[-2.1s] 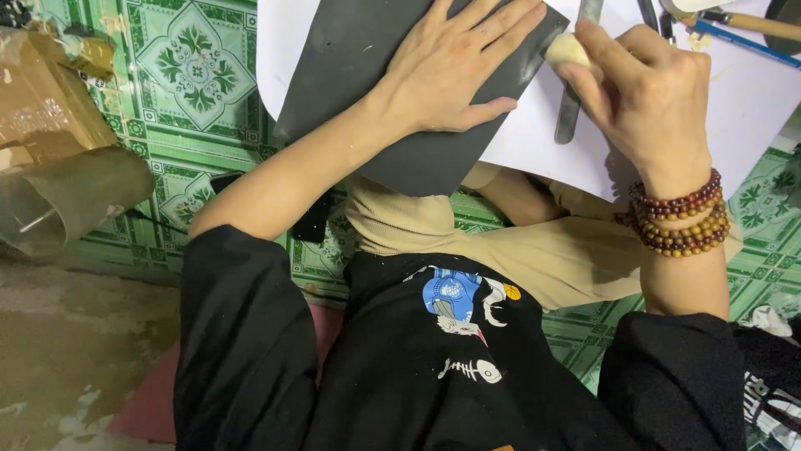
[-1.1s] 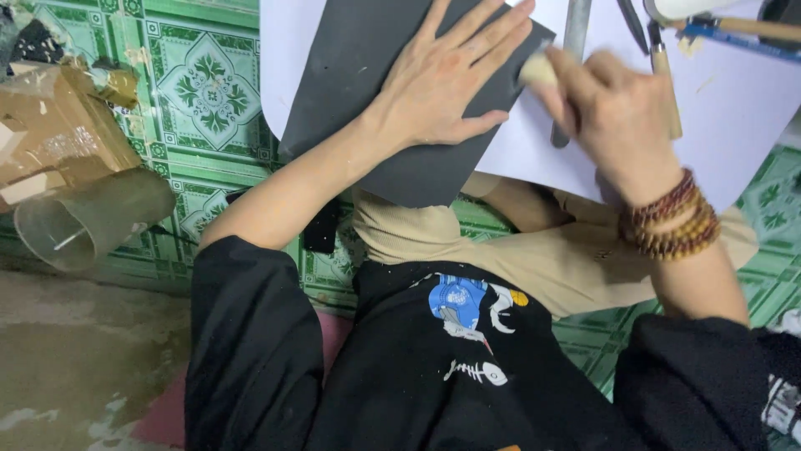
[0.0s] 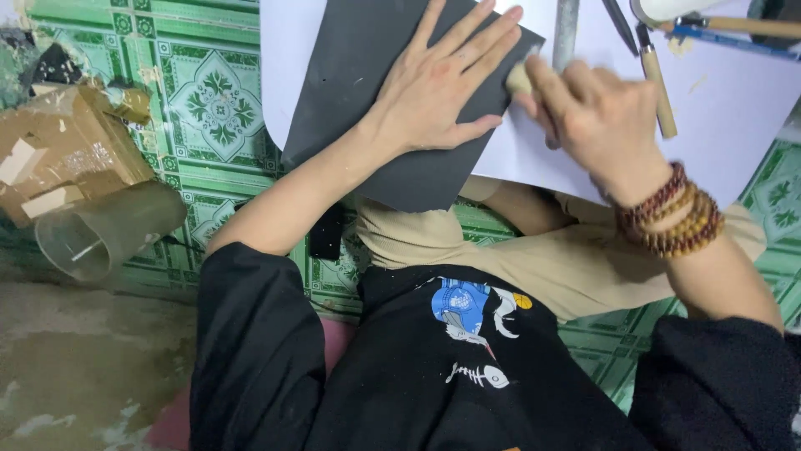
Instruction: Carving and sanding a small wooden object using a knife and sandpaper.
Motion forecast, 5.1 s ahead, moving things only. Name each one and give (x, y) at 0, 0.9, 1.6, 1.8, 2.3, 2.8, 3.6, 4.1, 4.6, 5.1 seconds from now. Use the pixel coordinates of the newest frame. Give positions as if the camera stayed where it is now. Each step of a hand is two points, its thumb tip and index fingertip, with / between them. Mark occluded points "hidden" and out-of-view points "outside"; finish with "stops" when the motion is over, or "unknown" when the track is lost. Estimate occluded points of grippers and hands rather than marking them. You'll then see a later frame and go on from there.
small pale wooden piece: (521, 80) (541, 54) (529, 81) (534, 67) (536, 56) (631, 104) (587, 86) (527, 84) (547, 71) (539, 69)
right hand: (512, 92)/(535, 56) (521, 81)/(552, 47) (520, 90)/(542, 56) (521, 84)/(545, 52) (521, 70)/(551, 51) (677, 75)/(606, 69) (576, 81)/(567, 65) (518, 85)/(540, 68) (537, 81)/(559, 50) (526, 81)/(557, 58)

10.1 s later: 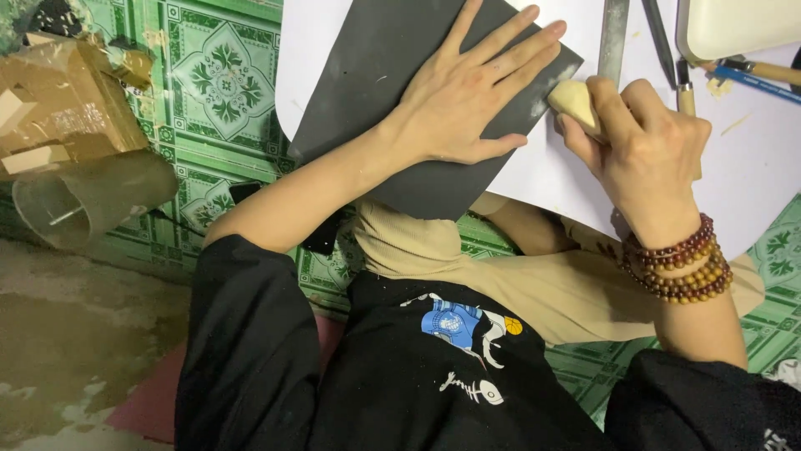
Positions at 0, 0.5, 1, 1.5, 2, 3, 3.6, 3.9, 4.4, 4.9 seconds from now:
small pale wooden piece: (574, 103) (580, 103) (570, 100) (678, 186) (641, 198) (629, 167) (626, 195) (624, 200) (631, 205) (636, 211)
left hand: (528, 133)/(562, 37) (530, 130)/(560, 38) (530, 131)/(564, 41) (532, 137)/(570, 46) (533, 131)/(560, 59) stops
right hand: (551, 108)/(594, 83) (559, 114)/(599, 88) (555, 109)/(590, 84) (721, 192)/(642, 159) (655, 189)/(605, 173) (596, 186)/(610, 138) (582, 213)/(604, 172) (589, 213)/(600, 174) (593, 233)/(610, 173) (594, 232)/(618, 181)

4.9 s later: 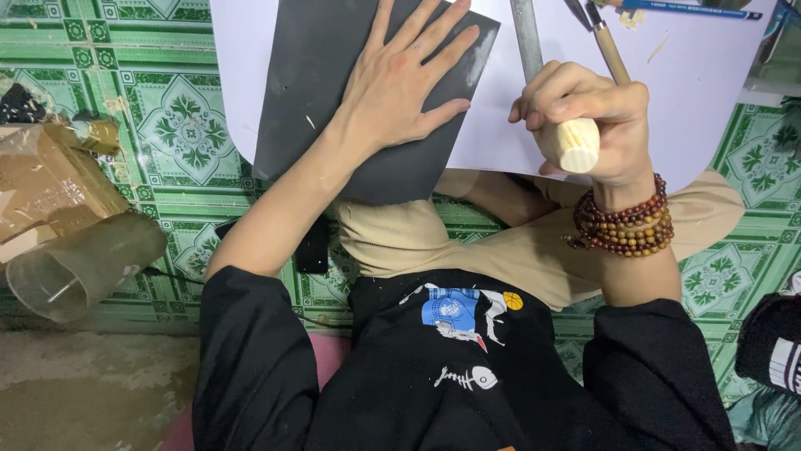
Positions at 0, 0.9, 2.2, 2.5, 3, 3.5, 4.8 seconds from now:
small pale wooden piece: (574, 142) (565, 116) (486, 86) (484, 76) (488, 65) (490, 55) (495, 51)
left hand: (470, 100)/(477, 27) (472, 99)/(478, 26) (479, 103)/(480, 16) (479, 104)/(477, 13) (477, 104)/(479, 9) (475, 109)/(477, 12) (478, 114)/(479, 19)
right hand: (545, 173)/(549, 117) (534, 153)/(549, 85) (470, 91)/(503, 72) (474, 83)/(507, 63) (479, 70)/(505, 56) (485, 64)/(508, 45) (481, 68)/(512, 46)

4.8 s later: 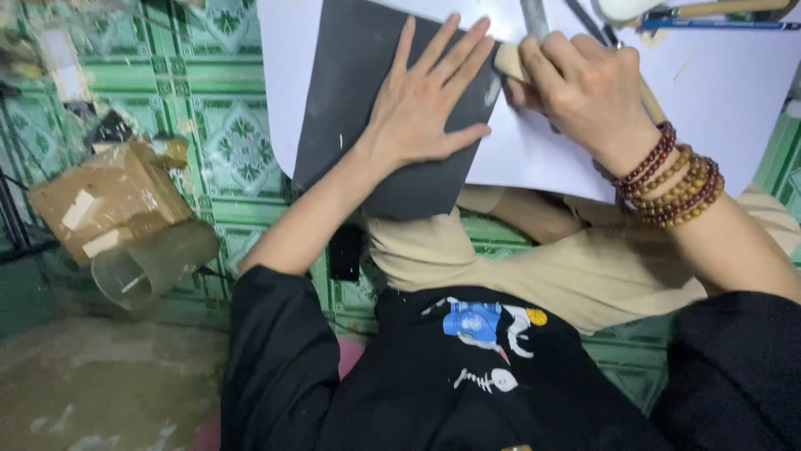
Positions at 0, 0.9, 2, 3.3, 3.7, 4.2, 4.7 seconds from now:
small pale wooden piece: (509, 60) (533, 39) (513, 59) (497, 90) (538, 76) (598, 129) (552, 90)
right hand: (497, 77)/(527, 54) (520, 57)/(551, 33) (494, 79)/(526, 56) (494, 90)/(521, 69) (514, 90)/(531, 63) (625, 142)/(560, 123) (543, 109)/(532, 85)

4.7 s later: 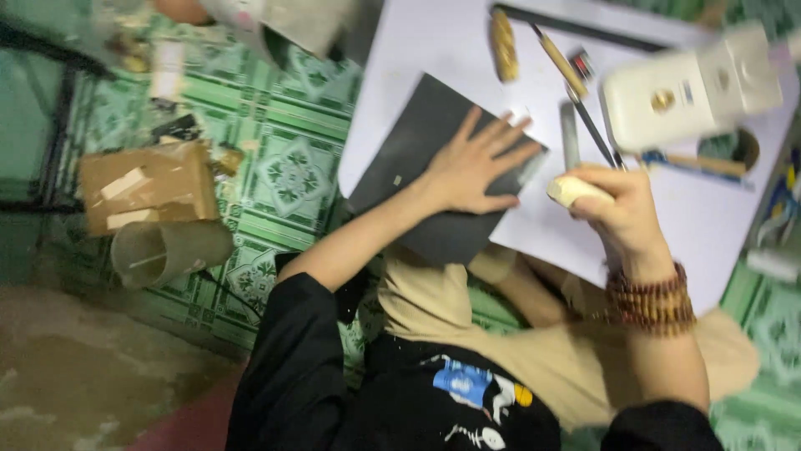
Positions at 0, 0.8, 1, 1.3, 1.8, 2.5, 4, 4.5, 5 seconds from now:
small pale wooden piece: (578, 192) (540, 182) (538, 182) (537, 180) (529, 177) (537, 178) hidden hidden (563, 181)
left hand: (522, 203)/(543, 144) (519, 200)/(537, 141) (519, 200)/(537, 141) (519, 200)/(536, 140) (519, 200)/(537, 141) (527, 201)/(544, 140) (425, 174)/(471, 136) (542, 202)/(499, 151) (511, 216)/(522, 157)
right hand: (570, 202)/(562, 186) (532, 193)/(541, 163) (532, 193)/(541, 165) (530, 192)/(541, 166) (525, 187)/(539, 170) (525, 186)/(544, 169) unknown

